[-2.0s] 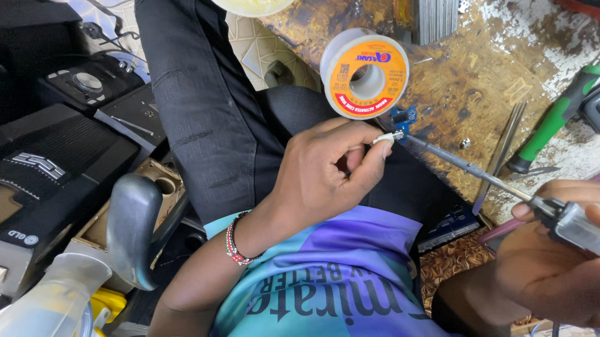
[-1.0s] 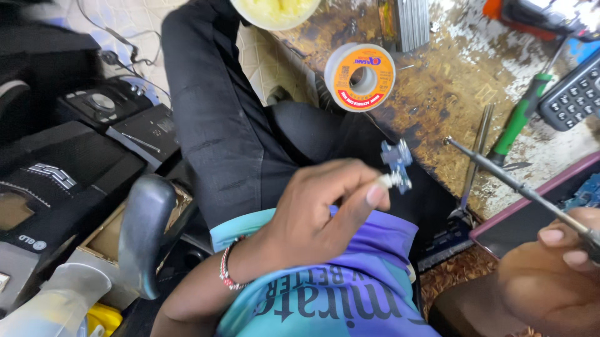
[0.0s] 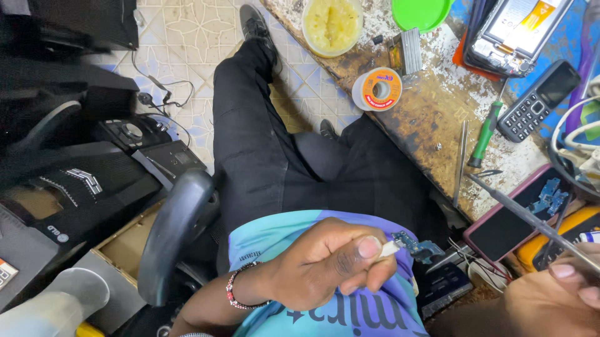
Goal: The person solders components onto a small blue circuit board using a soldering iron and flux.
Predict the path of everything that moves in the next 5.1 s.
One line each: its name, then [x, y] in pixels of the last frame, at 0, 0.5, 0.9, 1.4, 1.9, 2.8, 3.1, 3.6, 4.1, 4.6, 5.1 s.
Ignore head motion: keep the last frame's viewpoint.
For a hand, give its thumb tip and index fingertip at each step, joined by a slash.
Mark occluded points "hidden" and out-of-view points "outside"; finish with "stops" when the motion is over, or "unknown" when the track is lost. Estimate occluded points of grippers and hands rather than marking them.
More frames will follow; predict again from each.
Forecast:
soldering iron: [541, 226] [540, 225] [538, 224] [533, 218] [507, 194] [473, 189] [471, 185] stops
small blue circuit board: [418, 247] [410, 252] [397, 236] [394, 237] [397, 124] [399, 119] stops
small white connector plug: [389, 249] [380, 253] [384, 255] [387, 254] [395, 135] [396, 130] stops
left hand: [372, 242]/[375, 289] [362, 246]/[370, 296] [374, 263]/[375, 286] [391, 267]/[381, 267] [398, 143]/[379, 158] [396, 132]/[382, 150] stops
right hand: [583, 279]/[577, 292] [577, 276]/[581, 293] [588, 285]/[576, 294] [579, 273]/[586, 274] [557, 254]/[519, 240] [525, 209]/[510, 200] [521, 206]/[508, 196] stops

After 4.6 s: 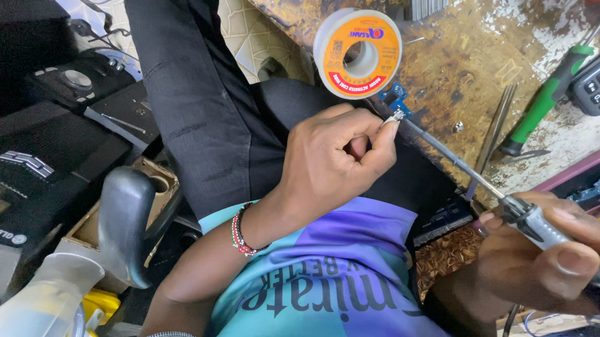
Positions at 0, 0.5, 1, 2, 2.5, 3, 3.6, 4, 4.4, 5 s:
soldering iron: [497, 193] [497, 192] [500, 193] [500, 193] [543, 218] hidden hidden hidden hidden hidden
small blue circuit board: [397, 100] [397, 100] [397, 100] [397, 100] [399, 105] [386, 151] [397, 159] [387, 174] [368, 193] [383, 252]
small white connector plug: [391, 120] [391, 119] [391, 120] [391, 121] [397, 126] [382, 171] [388, 176] [378, 193] [358, 211] [368, 268]
left hand: [390, 126]/[365, 156] [389, 126]/[364, 156] [389, 126]/[363, 156] [389, 126]/[364, 157] [395, 130]/[363, 163] [379, 178]/[370, 196] [390, 184]/[377, 196] [382, 203]/[371, 210] [357, 224]/[344, 232] [369, 287]/[341, 278]
right hand: [575, 256]/[552, 216] [575, 256]/[553, 215] [580, 259]/[558, 218] [577, 263]/[560, 224] outside unknown

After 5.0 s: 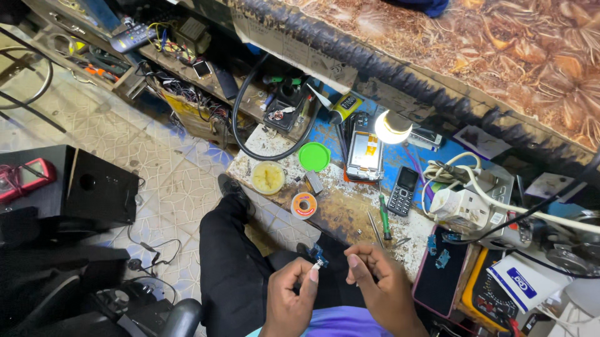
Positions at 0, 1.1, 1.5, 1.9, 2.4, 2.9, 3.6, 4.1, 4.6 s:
small blue circuit board: [318, 256] [323, 276] [313, 272] [306, 278] [341, 252] [353, 227] [350, 222] stops
small white connector plug: [316, 267] [320, 286] [312, 280] [302, 289] [295, 286] [313, 242] hidden hidden hidden
left hand: [316, 268]/[311, 288] [314, 287]/[302, 304] [304, 286]/[294, 300] [289, 285]/[279, 301] [277, 282]/[270, 300] [305, 245]/[311, 260] [328, 223]/[333, 241] [331, 225]/[330, 248] [337, 251]/[332, 296]
right hand: [352, 258]/[346, 256] [323, 301]/[316, 256] [318, 293]/[311, 254] [328, 286]/[311, 255] [349, 263]/[332, 236] [343, 239]/[346, 213] [340, 234]/[351, 204] [357, 229]/[359, 215] [341, 255]/[325, 246]

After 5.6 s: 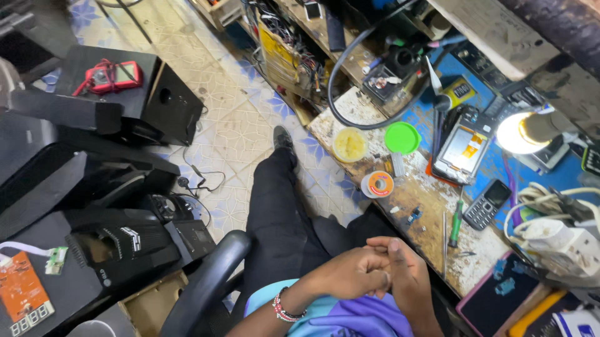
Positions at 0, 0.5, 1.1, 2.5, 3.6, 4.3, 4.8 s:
left hand: [386, 277]/[378, 289] [372, 242]/[377, 253] [368, 241]/[374, 252] [361, 241]/[367, 253] [270, 204]/[280, 215] [359, 321]/[354, 331] unknown
right hand: [393, 240]/[369, 242] [417, 232]/[432, 218] [409, 218]/[420, 197] [410, 222]/[424, 202] [440, 213]/[442, 205] [335, 321]/[327, 280] [323, 299]/[318, 258]

